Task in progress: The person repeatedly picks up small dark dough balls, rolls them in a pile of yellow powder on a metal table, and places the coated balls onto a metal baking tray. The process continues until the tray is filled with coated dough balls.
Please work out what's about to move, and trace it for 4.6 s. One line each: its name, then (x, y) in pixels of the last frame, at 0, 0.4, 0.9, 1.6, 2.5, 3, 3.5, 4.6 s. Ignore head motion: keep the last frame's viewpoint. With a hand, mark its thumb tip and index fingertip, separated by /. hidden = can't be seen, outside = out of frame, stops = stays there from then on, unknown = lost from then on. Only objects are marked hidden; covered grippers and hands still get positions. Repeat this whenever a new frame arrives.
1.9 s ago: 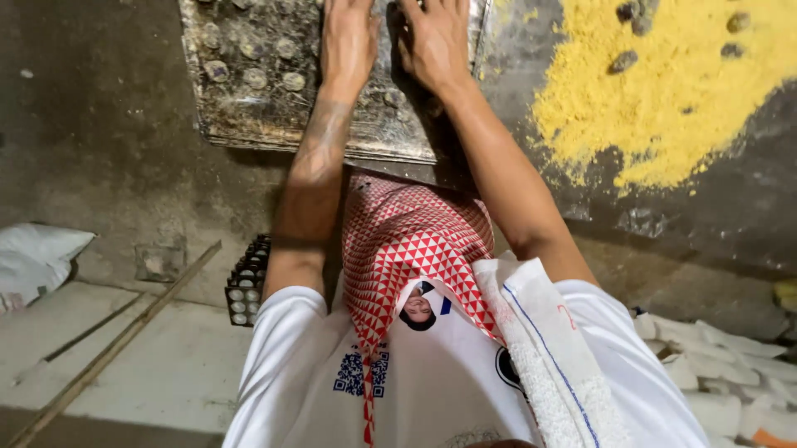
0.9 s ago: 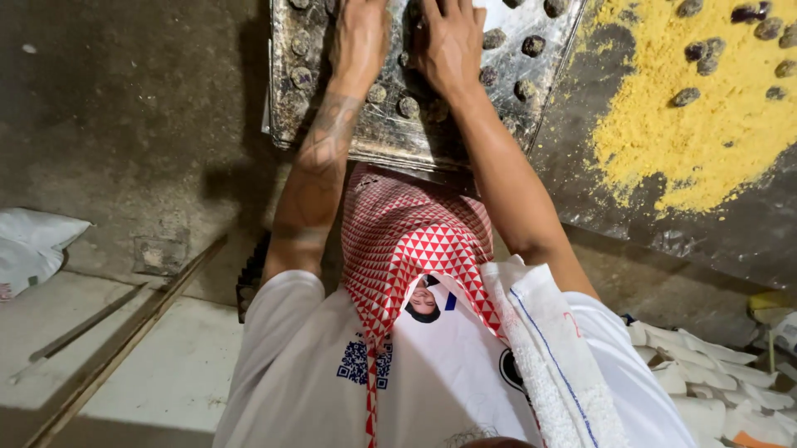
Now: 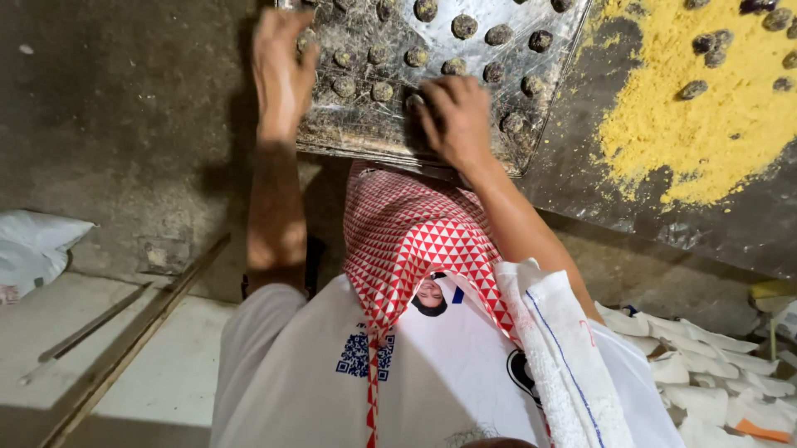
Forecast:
left hand: (316, 46)/(312, 18) (342, 52)/(346, 27) (342, 90)/(353, 71) (439, 94)/(448, 72) (488, 123)/(513, 105) (652, 136)/(674, 110) (653, 113)/(678, 73) (687, 74)/(701, 31)
right hand: (427, 105)/(426, 80) (387, 72)/(382, 37) (419, 108)/(419, 81) (456, 121)/(466, 96) (562, 160)/(588, 139) (670, 102)/(701, 61) outside (740, 32)/outside

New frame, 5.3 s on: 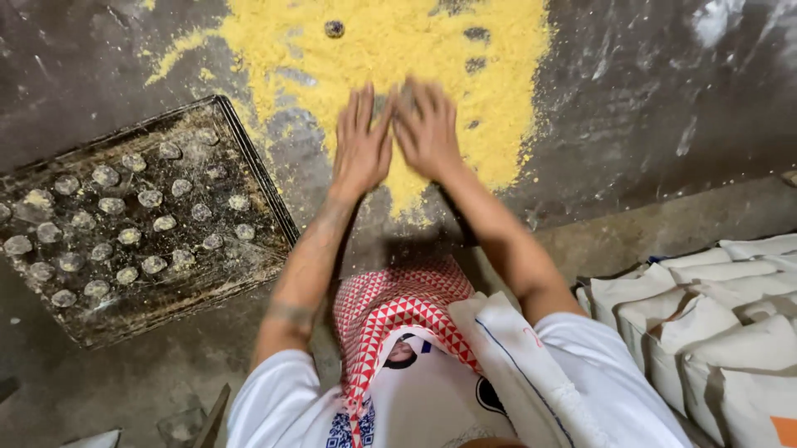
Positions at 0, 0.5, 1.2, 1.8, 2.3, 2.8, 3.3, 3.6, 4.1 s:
handful of dark dough balls: hidden hidden (376, 162) (375, 164) (386, 160) (199, 300) hidden hidden hidden
small dark dough ball: hidden hidden (455, 149) (427, 113) hidden hidden hidden hidden hidden
left hand: (389, 135)/(386, 97) (401, 99)/(391, 62) (369, 175)/(367, 162) (382, 164)/(373, 149) (376, 157)/(375, 139) (198, 298)/(186, 289) (67, 345)/(48, 340) (90, 341)/(73, 332) (162, 328)/(155, 309)
right hand: (397, 125)/(395, 92) (403, 87)/(407, 54) (450, 157)/(458, 142) (426, 117)/(431, 97) (385, 168)/(390, 142) (198, 308)/(194, 293) (96, 338)/(86, 328) (122, 335)/(102, 328) (158, 346)/(142, 336)

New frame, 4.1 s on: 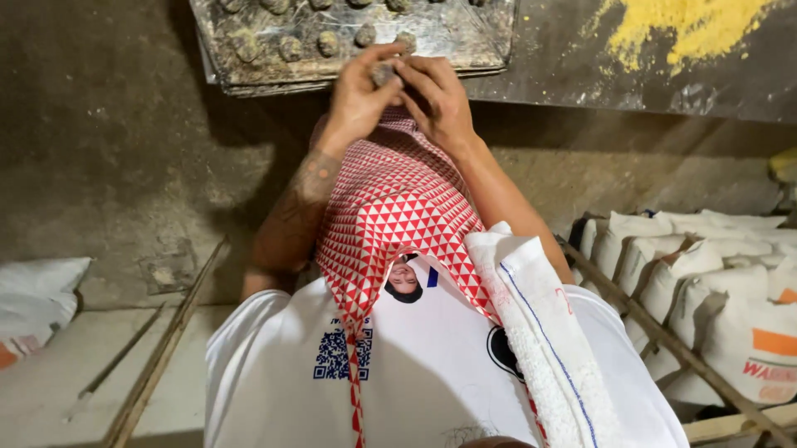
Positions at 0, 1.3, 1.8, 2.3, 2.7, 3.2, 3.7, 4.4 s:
metal baking tray of dough balls: (355, 27) (355, 27) (339, 9) (361, 22) outside outside (611, 15) (785, 129)
left hand: (396, 75)/(395, 46) (359, 15)/outside (211, 58)/(202, 45) (210, 56)/(208, 57) outside (228, 0)/(245, 43) outside/(461, 19) (795, 20)/(787, 29)
right hand: (403, 89)/(409, 63) (424, 20)/outside (507, 37)/(513, 9) (453, 13)/outside outside outside/(559, 11) (677, 162)/(658, 162) (752, 225)/(732, 225)

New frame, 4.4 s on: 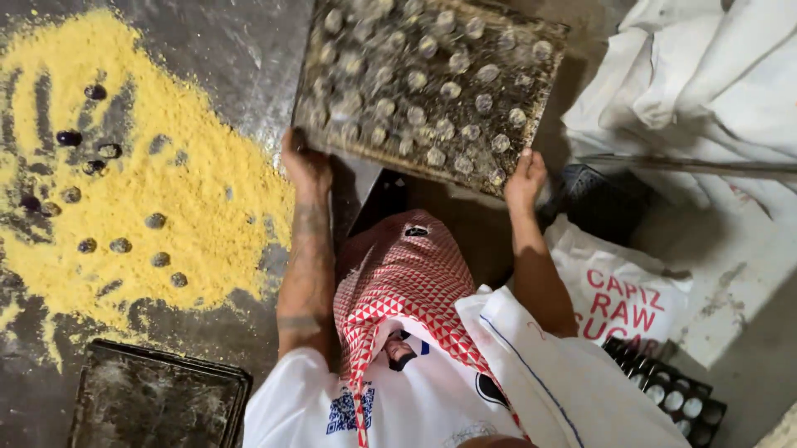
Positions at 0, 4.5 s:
metal baking tray of dough balls: (426, 90) (397, 9)
left hand: (287, 129)/(305, 113) (156, 275)/(140, 278)

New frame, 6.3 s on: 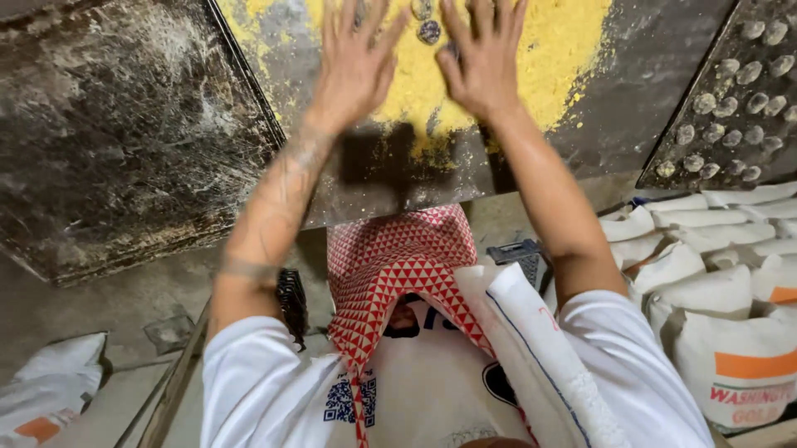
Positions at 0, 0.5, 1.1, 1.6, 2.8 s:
left hand: (392, 51)/(406, 4) outside (387, 74)/(392, 27) (393, 104)/(399, 64) (395, 96)/(384, 81)
right hand: (437, 42)/outside outside (419, 80)/(416, 28) (417, 130)/(411, 94) (433, 101)/(441, 75)

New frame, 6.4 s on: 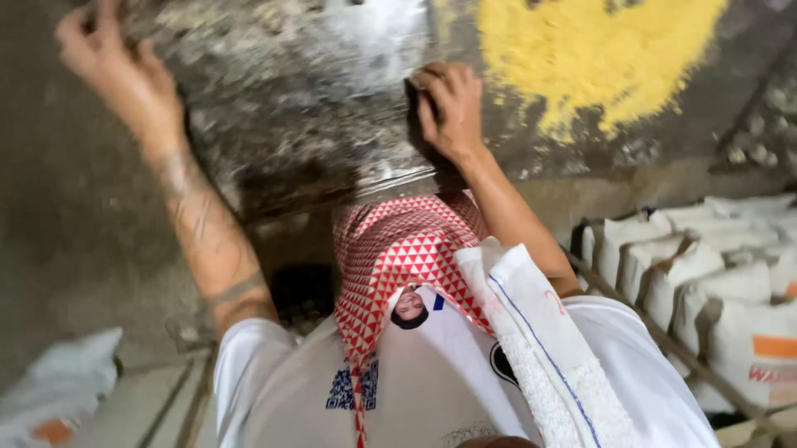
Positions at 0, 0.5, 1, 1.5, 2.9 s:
small dark dough ball: hidden hidden outside (574, 15) hidden
left hand: (103, 21)/(90, 12) (532, 18)/outside (555, 5)/outside (585, 15)/outside unknown
right hand: (426, 98)/(422, 77) (561, 19)/outside outside (659, 18)/outside (213, 88)/(206, 70)

